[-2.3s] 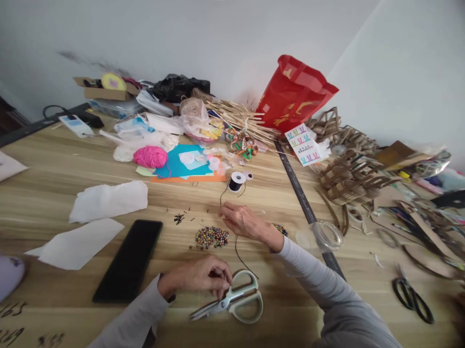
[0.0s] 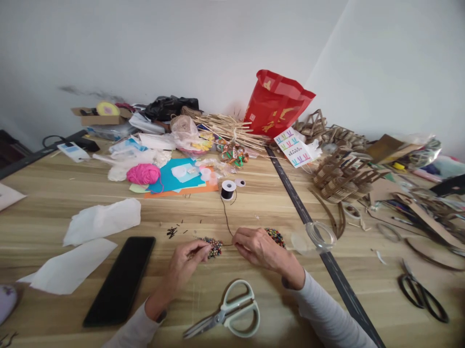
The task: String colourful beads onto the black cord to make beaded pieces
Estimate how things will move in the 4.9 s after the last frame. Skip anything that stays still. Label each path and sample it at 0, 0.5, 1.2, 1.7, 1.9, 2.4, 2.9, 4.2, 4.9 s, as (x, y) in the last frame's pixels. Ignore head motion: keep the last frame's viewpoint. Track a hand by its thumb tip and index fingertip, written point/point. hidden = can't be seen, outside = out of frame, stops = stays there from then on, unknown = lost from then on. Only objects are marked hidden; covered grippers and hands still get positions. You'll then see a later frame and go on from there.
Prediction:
black cord: (229, 228) (228, 227) (228, 227) (228, 227) (228, 227) (230, 225) (231, 221) (232, 218) (231, 215)
left hand: (211, 247)/(210, 255) (215, 254)/(213, 263) (212, 255)/(209, 264) (198, 248)/(199, 252) (187, 256)/(190, 257) (183, 256)/(187, 260) (195, 244)/(196, 245) (217, 244)/(224, 233) (210, 238)/(219, 234)
right hand: (238, 244)/(238, 249) (217, 258)/(215, 258) (218, 255)/(215, 258) (218, 255)/(215, 260) (217, 256)/(215, 259) (218, 255)/(218, 261) (223, 243)/(223, 247) (226, 230)/(222, 236) (225, 231)/(224, 238)

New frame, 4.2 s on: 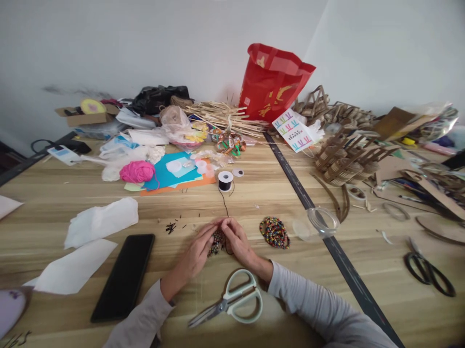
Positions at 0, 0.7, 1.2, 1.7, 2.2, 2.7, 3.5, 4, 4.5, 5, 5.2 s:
left hand: (215, 237)/(223, 225) (208, 232)/(217, 227) (208, 232)/(218, 225) (208, 235)/(216, 228) (216, 240)/(217, 241) (215, 240)/(216, 245) (217, 251)/(221, 255) (217, 248)/(221, 252) (211, 242)/(212, 241) stops
right hand: (223, 223)/(220, 228) (221, 224)/(222, 230) (224, 220)/(222, 225) (225, 225)/(225, 229) (219, 242)/(218, 246) (219, 243)/(216, 245) (223, 233)/(224, 236) (223, 233)/(224, 238) (221, 244)/(221, 247) stops

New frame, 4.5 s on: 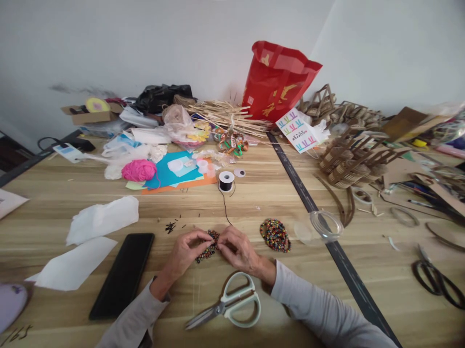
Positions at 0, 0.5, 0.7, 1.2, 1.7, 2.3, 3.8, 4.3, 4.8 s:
left hand: (210, 243)/(211, 243) (212, 246)/(214, 244) (212, 246)/(213, 244) (213, 246)/(215, 245) (214, 246)/(214, 245) (214, 247)/(216, 246) (216, 246)/(213, 251) (215, 242)/(215, 246) (220, 246)/(224, 249)
right hand: (220, 245)/(220, 249) (220, 246)/(221, 250) (220, 246)/(221, 250) (219, 247)/(220, 250) (219, 246)/(220, 250) (219, 247)/(219, 250) (217, 251)/(217, 251) (221, 240)/(219, 243) (224, 235)/(222, 237)

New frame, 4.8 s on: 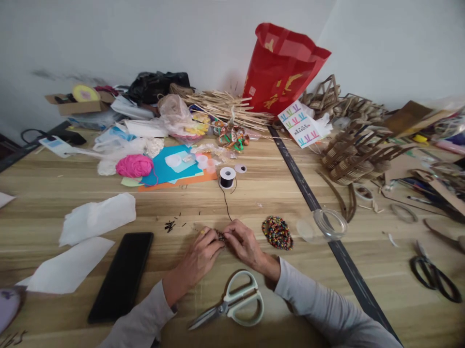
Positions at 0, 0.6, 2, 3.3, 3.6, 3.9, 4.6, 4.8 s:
left hand: (222, 246)/(226, 248) (224, 244)/(225, 249) (219, 239)/(221, 243) (216, 241)/(218, 238) stops

